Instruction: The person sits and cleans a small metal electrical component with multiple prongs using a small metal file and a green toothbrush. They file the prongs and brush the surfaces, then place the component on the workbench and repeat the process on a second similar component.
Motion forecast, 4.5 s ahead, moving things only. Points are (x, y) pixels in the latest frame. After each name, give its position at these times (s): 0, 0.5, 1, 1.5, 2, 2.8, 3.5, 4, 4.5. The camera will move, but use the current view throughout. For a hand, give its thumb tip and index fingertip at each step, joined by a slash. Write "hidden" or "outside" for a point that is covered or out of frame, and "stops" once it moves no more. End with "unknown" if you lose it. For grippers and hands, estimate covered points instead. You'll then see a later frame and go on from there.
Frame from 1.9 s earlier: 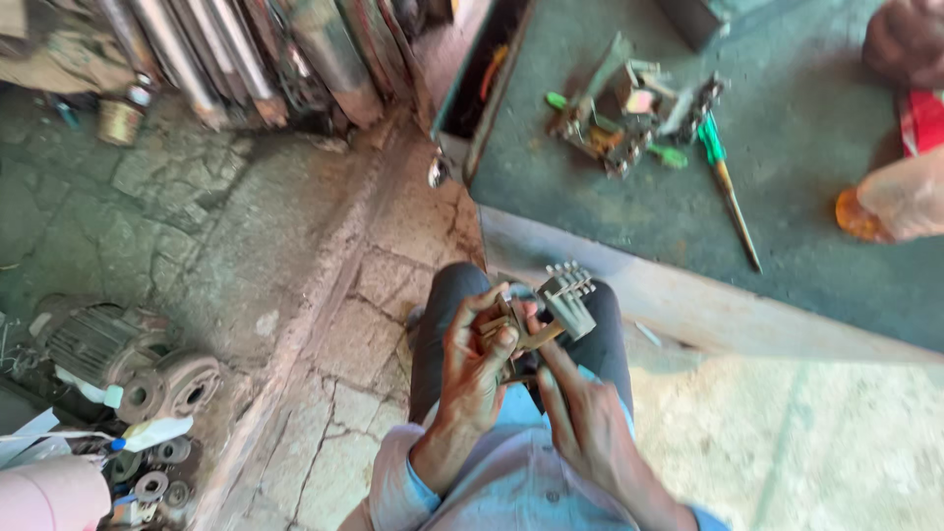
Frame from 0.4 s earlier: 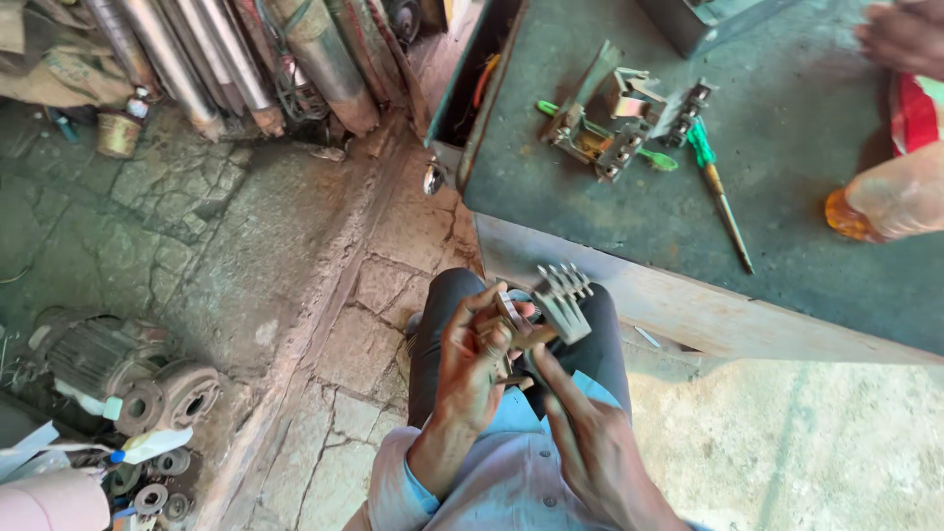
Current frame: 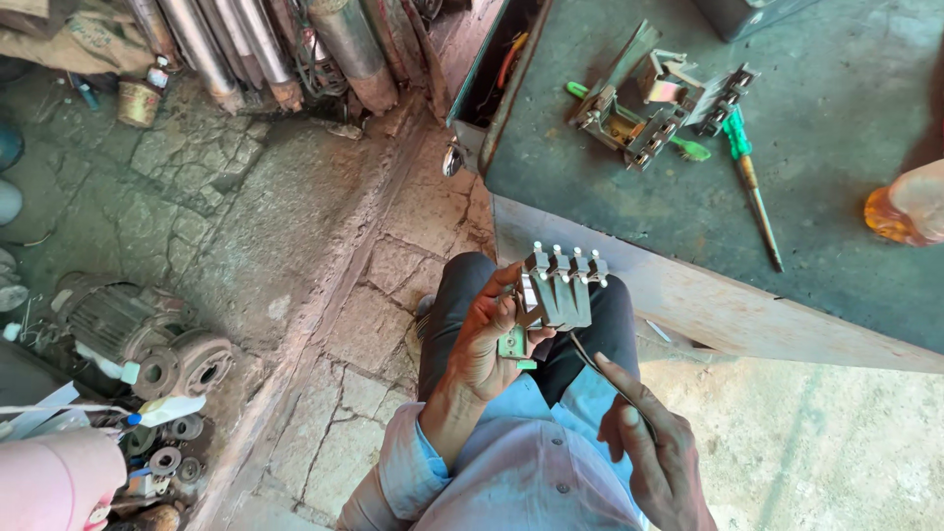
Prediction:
multi-pronged metal electrical component: (549, 301) (561, 304) (580, 310) (600, 323) (605, 318) (614, 315) (588, 314) (579, 313) (587, 316)
small flat dark file: (596, 369) (591, 365) (586, 360) (607, 380) (615, 381) (621, 367) (598, 364) (591, 363) (602, 366)
left hand: (503, 304)/(523, 267) (520, 310)/(530, 268) (540, 316)/(541, 279) (572, 335)/(563, 297) (575, 339)/(568, 297) (592, 331)/(580, 289) (562, 331)/(551, 287) (551, 330)/(541, 288) (555, 330)/(543, 290)
right hand: (630, 406)/(606, 364) (566, 375)/(564, 328) (555, 349)/(568, 311) (579, 362)/(590, 326) (582, 360)/(593, 328) (583, 352)/(601, 324) (562, 349)/(577, 323) (555, 353)/(568, 324) (556, 347)/(573, 333)

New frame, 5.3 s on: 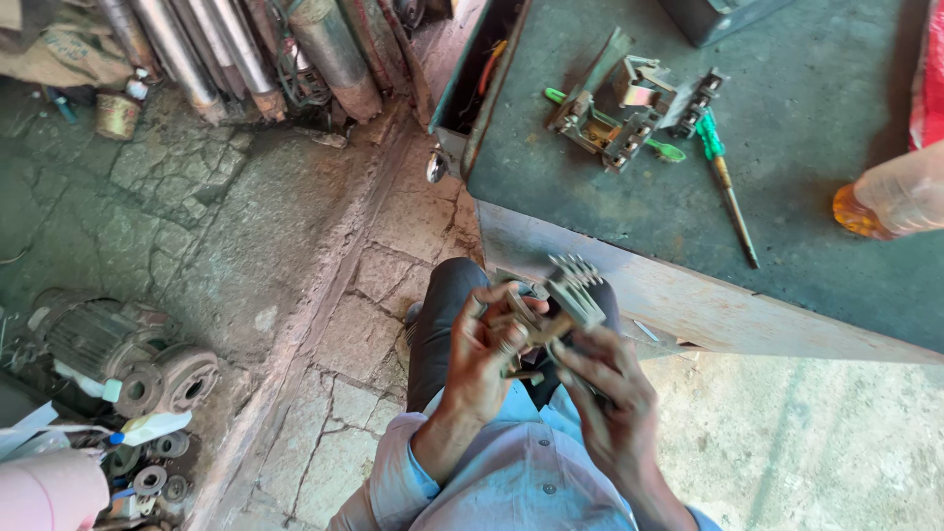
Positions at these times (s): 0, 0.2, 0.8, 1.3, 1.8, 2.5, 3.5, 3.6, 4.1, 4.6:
multi-pronged metal electrical component: (550, 313) (526, 302) (538, 315) (531, 302) (543, 315) (551, 333) (559, 343) (559, 341) (560, 339) (561, 334)
small flat dark file: (581, 381) (592, 366) (576, 355) (562, 345) hidden hidden hidden hidden hidden hidden
left hand: (519, 327)/(513, 287) (480, 322)/(495, 272) (494, 333)/(503, 287) (492, 326)/(498, 279) (502, 337)/(503, 289) (516, 343)/(511, 296) (518, 356)/(518, 305) (519, 357)/(518, 306) (519, 353)/(521, 305) (520, 344)/(521, 300)
right hand: (560, 379)/(558, 348) (610, 391)/(606, 361) (550, 377)/(544, 346) (544, 372)/(537, 340) (553, 377)/(542, 333) (550, 398)/(544, 312) (557, 414)/(552, 335) (556, 414)/(552, 329) (570, 415)/(559, 331) (552, 406)/(548, 335)

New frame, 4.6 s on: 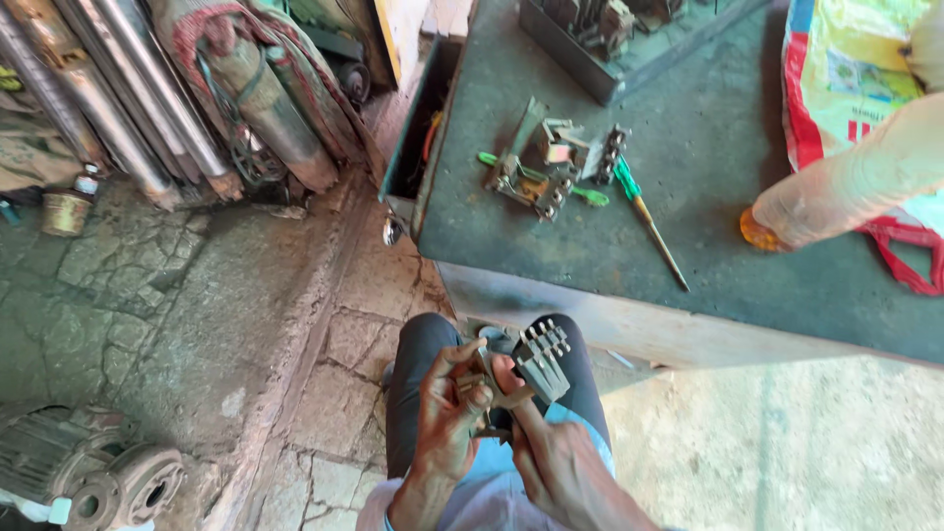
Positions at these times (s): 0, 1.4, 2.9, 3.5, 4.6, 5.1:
multi-pronged metal electrical component: (521, 376) (509, 358) (500, 350) (508, 353) (507, 358) (520, 363)
left hand: (482, 393)/(480, 347) (474, 375)/(472, 331) (464, 367)/(464, 323) (474, 373)/(471, 328) (476, 375)/(472, 334) (486, 380)/(480, 337)
right hand: (523, 448)/(510, 379) (523, 437)/(510, 355) (548, 427)/(534, 372) (499, 432)/(499, 368) (524, 425)/(507, 362) (524, 423)/(513, 372)

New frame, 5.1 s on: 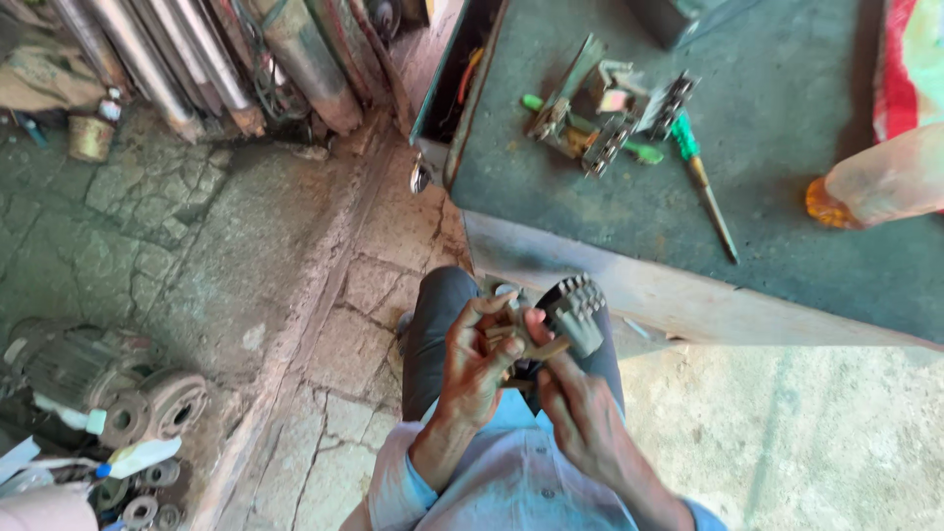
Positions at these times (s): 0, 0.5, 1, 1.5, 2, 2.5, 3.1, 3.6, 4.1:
multi-pronged metal electrical component: (552, 330) (547, 327) (552, 327) (553, 329) (525, 320) (534, 323) (547, 316) stops
small flat dark file: hidden hidden hidden hidden (555, 386) (539, 374) (563, 385) hidden hidden
left hand: (515, 345)/(510, 301) (509, 342)/(506, 299) (513, 343)/(508, 298) (515, 345)/(513, 303) (480, 335)/(494, 288) (491, 332)/(504, 288) (506, 331)/(511, 286) stops
right hand: (550, 391)/(542, 339) (552, 397)/(542, 338) (545, 388)/(536, 355) (548, 389)/(536, 325) (593, 433)/(566, 370) (560, 404)/(550, 352) (541, 365)/(542, 343) stops

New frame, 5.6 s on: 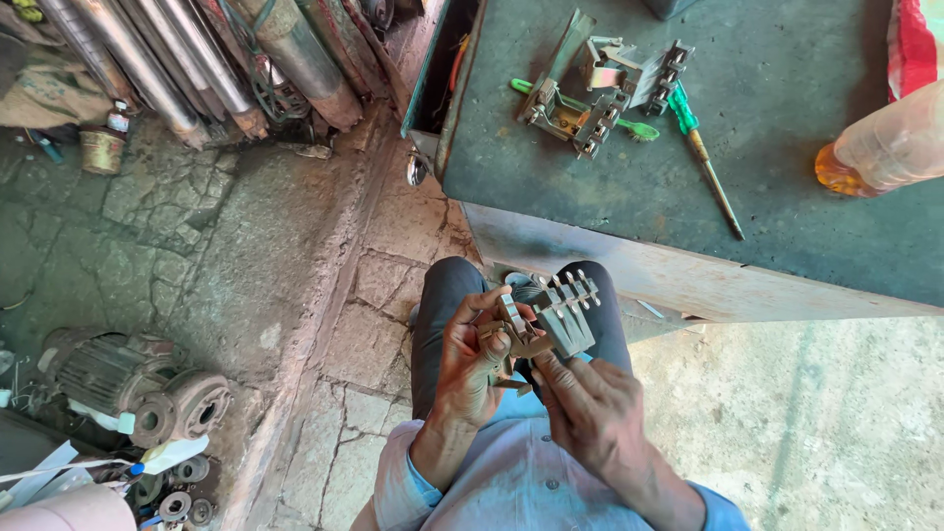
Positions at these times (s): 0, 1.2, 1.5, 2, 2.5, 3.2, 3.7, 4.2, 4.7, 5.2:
multi-pronged metal electrical component: (541, 326) (541, 333) (540, 325) (543, 328) (550, 323) (535, 318) (540, 310) (542, 310) (523, 309) (521, 313)
small flat dark file: hidden hidden hidden (578, 382) (588, 380) (554, 392) (549, 367) (551, 364) (535, 368) (536, 373)
right hand: (546, 377)/(544, 350) (544, 381)/(545, 368) (540, 373)/(542, 361) (544, 373)/(540, 376) (555, 366)/(541, 356) (554, 386)/(545, 360) (525, 361)/(529, 336) (526, 350)/(539, 332) (520, 367)/(521, 335) (517, 367)/(521, 342)

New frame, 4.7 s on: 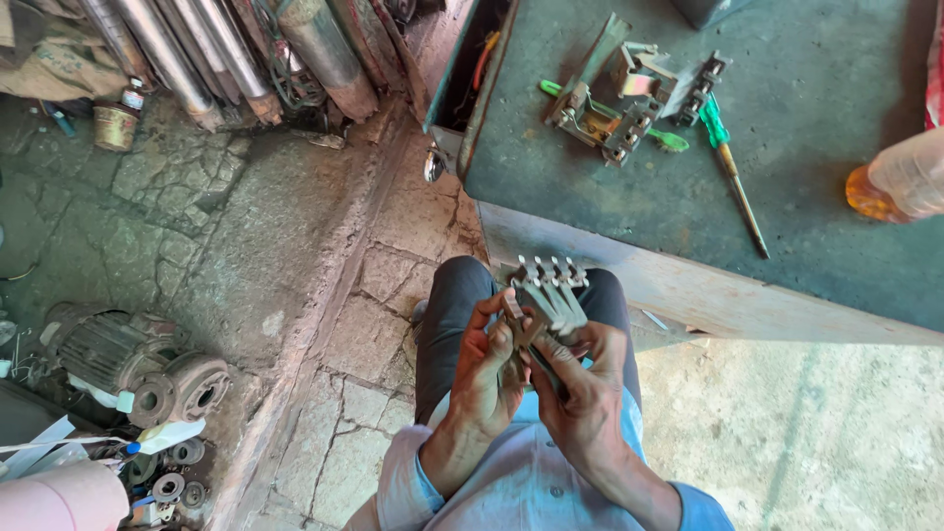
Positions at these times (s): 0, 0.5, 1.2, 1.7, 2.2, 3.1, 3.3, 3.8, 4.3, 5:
multi-pronged metal electrical component: (540, 311) (537, 315) (537, 317) (540, 316) (542, 317) (546, 315) (547, 316) (543, 320) (550, 323) (567, 353)
small flat dark file: (549, 372) (549, 377) (550, 375) (554, 373) (554, 372) (556, 373) (561, 373) (566, 369) (625, 341) (642, 324)
left hand: (497, 335)/(505, 296) (496, 338)/(502, 301) (500, 338)/(500, 297) (501, 338)/(502, 297) (502, 337)/(502, 299) (507, 336)/(505, 297) (506, 337)/(505, 298) (497, 335)/(513, 295) (504, 325)/(535, 297) (528, 320)/(572, 340)
right hand: (533, 370)/(538, 338) (530, 370)/(537, 345) (526, 364)/(536, 346) (529, 366)/(538, 347) (526, 367)/(533, 346) (531, 363)/(542, 340) (530, 362)/(546, 349) (558, 375)/(563, 357) (657, 332)/(635, 310) (618, 301)/(578, 282)

